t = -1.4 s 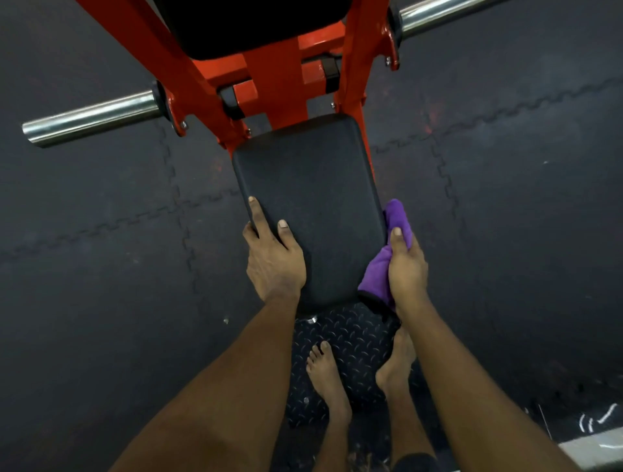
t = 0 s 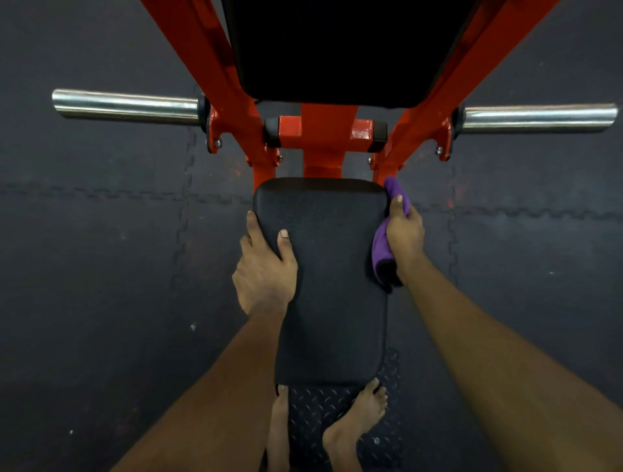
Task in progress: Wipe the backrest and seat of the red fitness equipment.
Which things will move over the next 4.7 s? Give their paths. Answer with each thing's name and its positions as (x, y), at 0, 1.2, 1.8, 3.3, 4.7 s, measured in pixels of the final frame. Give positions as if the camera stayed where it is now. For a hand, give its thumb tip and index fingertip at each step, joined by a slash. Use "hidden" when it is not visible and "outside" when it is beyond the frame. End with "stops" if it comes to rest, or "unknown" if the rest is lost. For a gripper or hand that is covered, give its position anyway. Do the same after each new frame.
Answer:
purple cloth with black trim: (386, 236) (369, 199) (353, 195) (265, 202) (274, 297)
left hand: (282, 229)/(247, 213) (278, 229)/(247, 211) (267, 230)/(246, 212) (246, 316)/(257, 322) (222, 441)/(233, 434)
right hand: (398, 197)/(392, 203) (337, 162)/(345, 173) (315, 161)/(326, 170) (220, 234)/(236, 220) (235, 352)/(244, 329)

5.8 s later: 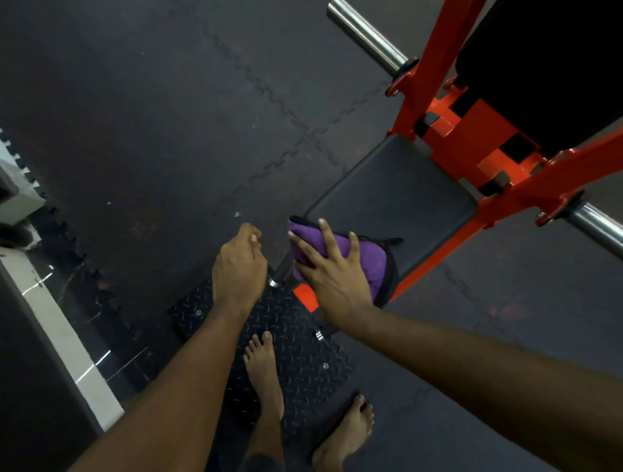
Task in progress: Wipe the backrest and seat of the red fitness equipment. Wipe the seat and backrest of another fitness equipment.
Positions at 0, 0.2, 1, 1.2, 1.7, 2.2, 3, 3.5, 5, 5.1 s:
purple cloth with black trim: (346, 260) (339, 253) (362, 182) (388, 158) (378, 188) (586, 217) hidden hidden hidden hidden
left hand: (250, 238)/(258, 236) (256, 234)/(262, 233) (290, 204)/(295, 206) (315, 206)/(318, 204) (310, 208)/(312, 207) (452, 140)/(570, 17) unknown
right hand: (307, 277)/(293, 252) (311, 276)/(297, 249) (331, 164)/(348, 164) (362, 137)/(376, 146) (351, 166)/(357, 171) outside unknown

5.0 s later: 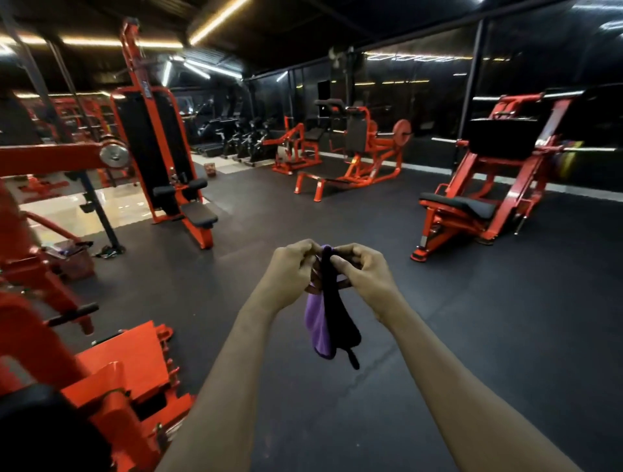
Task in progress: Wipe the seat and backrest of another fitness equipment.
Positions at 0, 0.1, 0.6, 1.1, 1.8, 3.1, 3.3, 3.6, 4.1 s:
purple cloth with black trim: (330, 311) (364, 296) (440, 268) (476, 214) (538, 188) (534, 165) (521, 169) (503, 171) (480, 178)
left hand: (313, 256)/(326, 258) (343, 251)/(352, 251) (412, 242)/(418, 239) (459, 194)/(456, 199) (526, 167)/(524, 169) (523, 156)/(523, 157) (508, 162)/(509, 162) (490, 167)/(491, 168) (474, 179)/(475, 178)
right hand: (340, 257)/(337, 253) (362, 248)/(362, 245) (455, 230)/(449, 226) (501, 200)/(496, 195) (562, 173)/(559, 172) (538, 162)/(536, 162) (524, 165)/(522, 165) (502, 167)/(503, 167) (479, 176)/(478, 177)

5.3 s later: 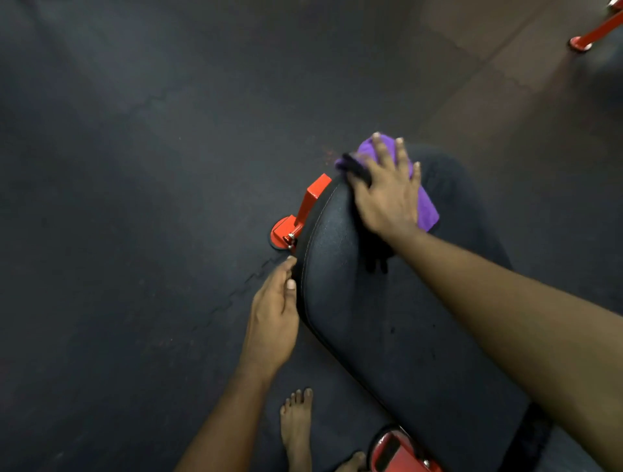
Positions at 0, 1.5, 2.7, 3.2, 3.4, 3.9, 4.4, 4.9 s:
purple cloth with black trim: (389, 187) (429, 165) (432, 164) (420, 167) (396, 182) (370, 221) (332, 316) (339, 325)
left hand: (288, 280)/(294, 260) (349, 169)/(349, 161) (347, 169)/(352, 161) (317, 173)/(334, 186) (315, 178)/(330, 190) (291, 170)/(309, 177) (308, 178)/(323, 200) (308, 185)/(324, 204)
right hand: (349, 172)/(354, 157) (410, 143)/(412, 131) (428, 155)/(419, 130) (407, 157)/(405, 134) (388, 177)/(382, 147) (355, 198)/(365, 165) (308, 315)/(318, 266) (317, 328)/(328, 278)

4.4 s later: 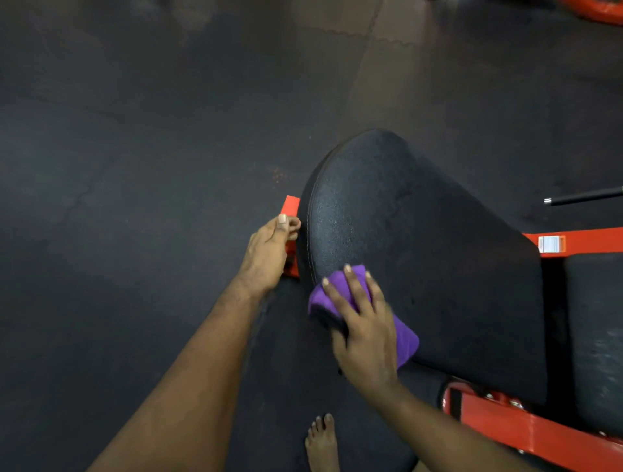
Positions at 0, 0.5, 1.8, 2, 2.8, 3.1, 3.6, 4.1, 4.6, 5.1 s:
purple cloth with black trim: (360, 316) (369, 320) (398, 175) (411, 135) (403, 181) (391, 250) (429, 334) (423, 270) (481, 261) (409, 323)
left hand: (283, 211)/(304, 223) (286, 217)/(306, 226) (320, 182)/(316, 169) (320, 183)/(316, 168) (315, 185)/(314, 172) (312, 200)/(308, 181) (323, 238)/(306, 211) (313, 242)/(305, 216) (315, 249)/(309, 223) (316, 241)/(309, 224)
right hand: (340, 326)/(328, 281) (352, 333)/(340, 286) (374, 159)/(380, 134) (410, 130)/(419, 128) (362, 185)/(362, 158) (341, 271)/(337, 241) (398, 342)/(394, 313) (440, 230)/(443, 254) (493, 226)/(486, 200) (380, 328)/(376, 283)

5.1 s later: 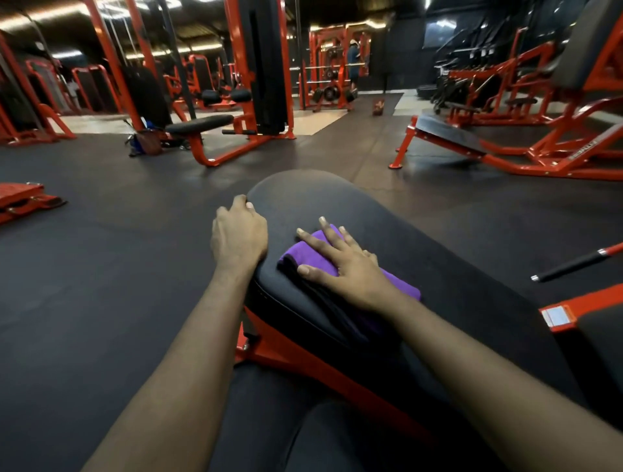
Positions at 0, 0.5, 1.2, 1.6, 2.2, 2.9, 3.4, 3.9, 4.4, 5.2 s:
purple cloth with black trim: (341, 279) (352, 311) (345, 324) (348, 295) (356, 194) (380, 214) (337, 189) (401, 227) (343, 209) (354, 219)
left hand: (246, 205)/(245, 201) (248, 205)/(245, 201) (252, 207)/(245, 200) (282, 176)/(256, 178) (286, 178)/(262, 186) (285, 177)/(263, 186) (284, 177)/(262, 185) (283, 175)/(264, 180) (278, 176)/(274, 166) (277, 172)/(273, 170)
right hand: (300, 271)/(300, 232) (335, 271)/(360, 262) (302, 334)/(310, 269) (315, 256)/(321, 228) (357, 163)/(355, 165) (375, 201)/(382, 197) (317, 172)/(318, 163) (390, 211)/(394, 206) (322, 200)/(321, 185) (335, 195)/(338, 195)

